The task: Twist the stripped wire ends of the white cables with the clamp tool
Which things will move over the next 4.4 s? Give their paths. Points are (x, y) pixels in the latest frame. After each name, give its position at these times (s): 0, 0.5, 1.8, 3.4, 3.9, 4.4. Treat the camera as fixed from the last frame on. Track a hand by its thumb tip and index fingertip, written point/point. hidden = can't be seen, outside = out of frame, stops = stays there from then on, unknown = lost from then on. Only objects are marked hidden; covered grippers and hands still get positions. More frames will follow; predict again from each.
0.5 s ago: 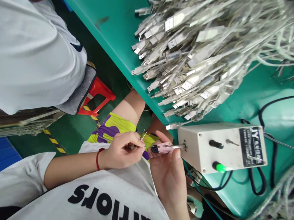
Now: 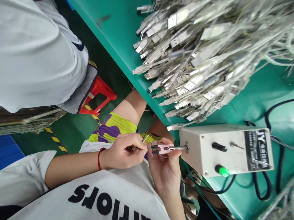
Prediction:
white cable with stripped wire ends: (142, 142) (143, 144) (144, 184) hidden hidden hidden
left hand: (146, 150)/(144, 152) (148, 151)/(145, 154) (144, 190)/(145, 204) unknown
right hand: (179, 149)/(163, 140) (178, 157)/(159, 135) (152, 191)/(149, 191) unknown

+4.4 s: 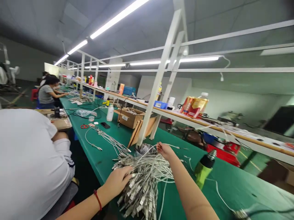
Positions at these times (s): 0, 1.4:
left hand: (131, 175)/(135, 170) (157, 182)/(153, 162)

